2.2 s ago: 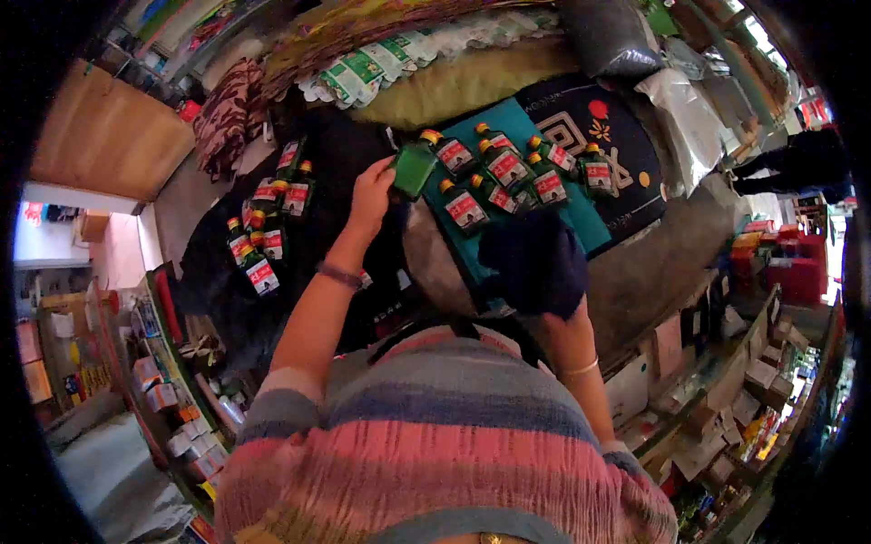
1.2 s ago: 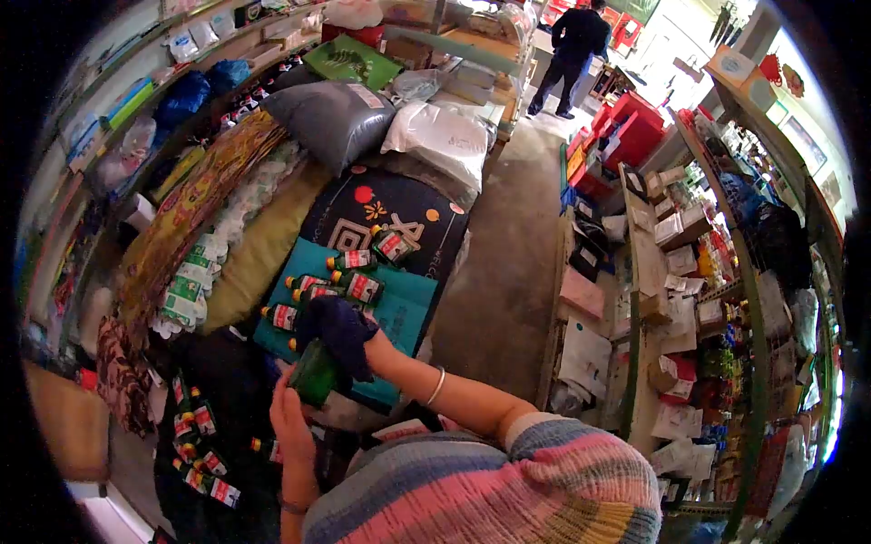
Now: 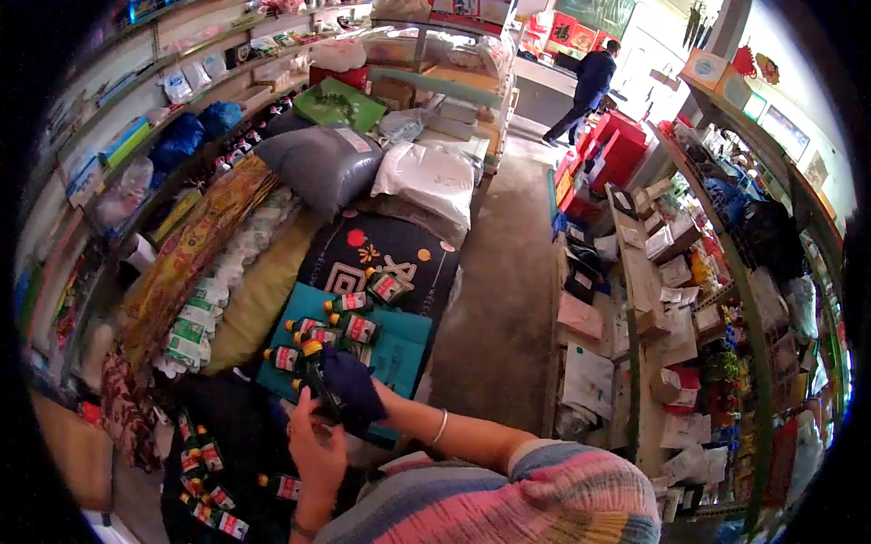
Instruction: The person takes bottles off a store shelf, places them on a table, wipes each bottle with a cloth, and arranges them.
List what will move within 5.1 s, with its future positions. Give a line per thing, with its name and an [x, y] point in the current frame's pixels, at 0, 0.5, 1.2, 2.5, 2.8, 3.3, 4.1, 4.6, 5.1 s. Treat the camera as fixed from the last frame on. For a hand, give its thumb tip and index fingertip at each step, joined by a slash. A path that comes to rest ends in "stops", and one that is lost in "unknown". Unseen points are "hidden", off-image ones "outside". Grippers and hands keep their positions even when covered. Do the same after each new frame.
dark navy cloth: [352, 386] [362, 409] [323, 408] [323, 398] [320, 413] [336, 399] [383, 360] [398, 354] [347, 391]
small green bottle with red label: [321, 381] [345, 424] hidden [288, 511] [280, 520] stops
small green bottle with red label: [317, 388] [317, 388] [317, 388] [317, 388] [317, 388] [317, 388] [317, 388] [310, 404] [330, 432]
left hand: [335, 424]/[317, 394] [313, 409]/[309, 400] [274, 401]/[270, 401] [276, 526]/[268, 517] [269, 522]/[268, 516] [267, 519]/[253, 499] [324, 408]/[294, 391] [330, 412]/[308, 389] [303, 436]/[315, 406]
right hand: [325, 400]/[312, 387] [346, 425]/[323, 409] [349, 450]/[334, 423] [321, 396]/[302, 381] [320, 398]/[300, 386] [335, 383]/[321, 368] [400, 334]/[377, 329] [407, 336]/[387, 331] [345, 404]/[333, 390]

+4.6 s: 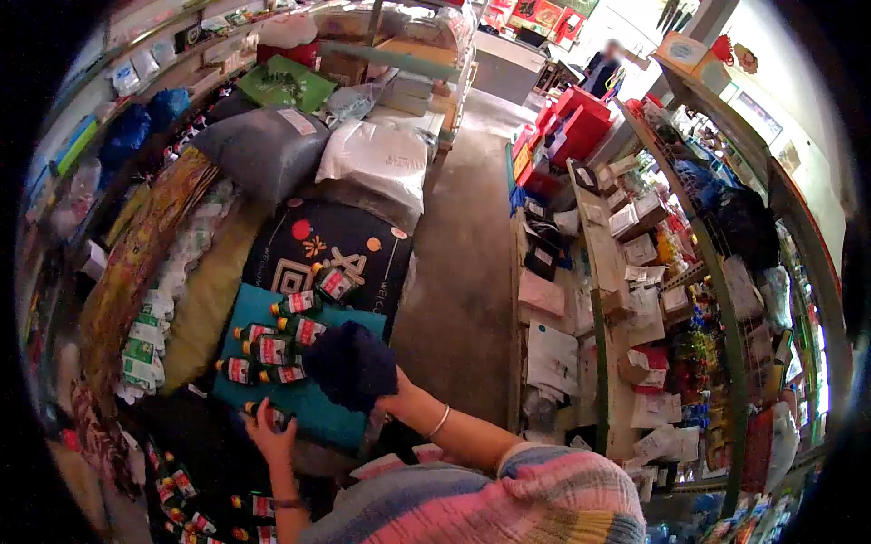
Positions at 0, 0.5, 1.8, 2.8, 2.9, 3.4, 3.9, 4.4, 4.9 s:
dark navy cloth: [351, 364] [302, 412] [297, 408] [304, 411] [305, 417] [305, 408] [310, 398] [301, 445] [313, 428]
small green bottle with red label: [269, 416] [290, 456] [288, 454] [290, 445] [288, 446] [283, 431] [275, 408] [295, 469] [306, 454]
left hand: [290, 423]/[264, 401] [264, 467]/[271, 429] [257, 458]/[267, 446] [273, 464]/[313, 461] [269, 463]/[311, 460] [276, 452]/[299, 449] [281, 446]/[299, 440] [266, 460]/[254, 450] [304, 466]/[283, 462]
right hand: [359, 344]/[337, 339] [301, 427]/[287, 411] [300, 427]/[288, 414] [277, 415]/[257, 399] [274, 417]/[252, 396] [282, 413]/[269, 379] [294, 406]/[281, 390] [295, 449]/[274, 439] [307, 436]/[294, 431]

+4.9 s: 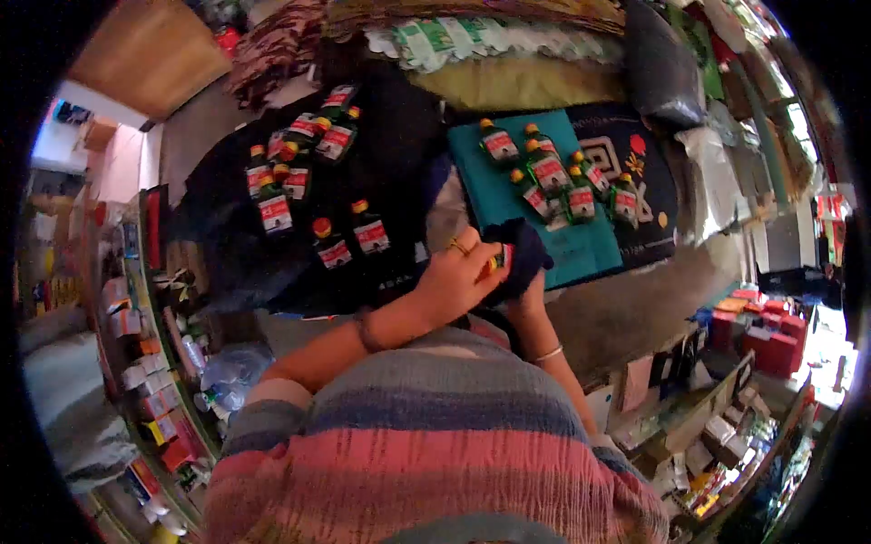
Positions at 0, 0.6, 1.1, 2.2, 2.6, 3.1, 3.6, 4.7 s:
dark navy cloth: [521, 257] [539, 258] [556, 268] [562, 267] [582, 259] [538, 235] [600, 232] [576, 279]
small green bottle with red label: [498, 264] [400, 110] [384, 115] stops
small green bottle with red label: [498, 144] [498, 144] [498, 144] [496, 144] [471, 165] [501, 266] [554, 248] [548, 258]
left hand: [501, 273]/[495, 248] [389, 125]/[374, 117] [381, 137]/[364, 118] [506, 158]/[468, 114] [474, 178]/[470, 157] [507, 285]/[511, 256] [534, 242]/[540, 233] [547, 224]/[559, 199]
right hand: [509, 254]/[504, 238] [546, 249]/[546, 228] [567, 260]/[566, 241] [557, 266]/[565, 248] [568, 254]/[575, 232] [532, 255]/[540, 229] [591, 226]/[597, 206] [551, 269]/[547, 229]

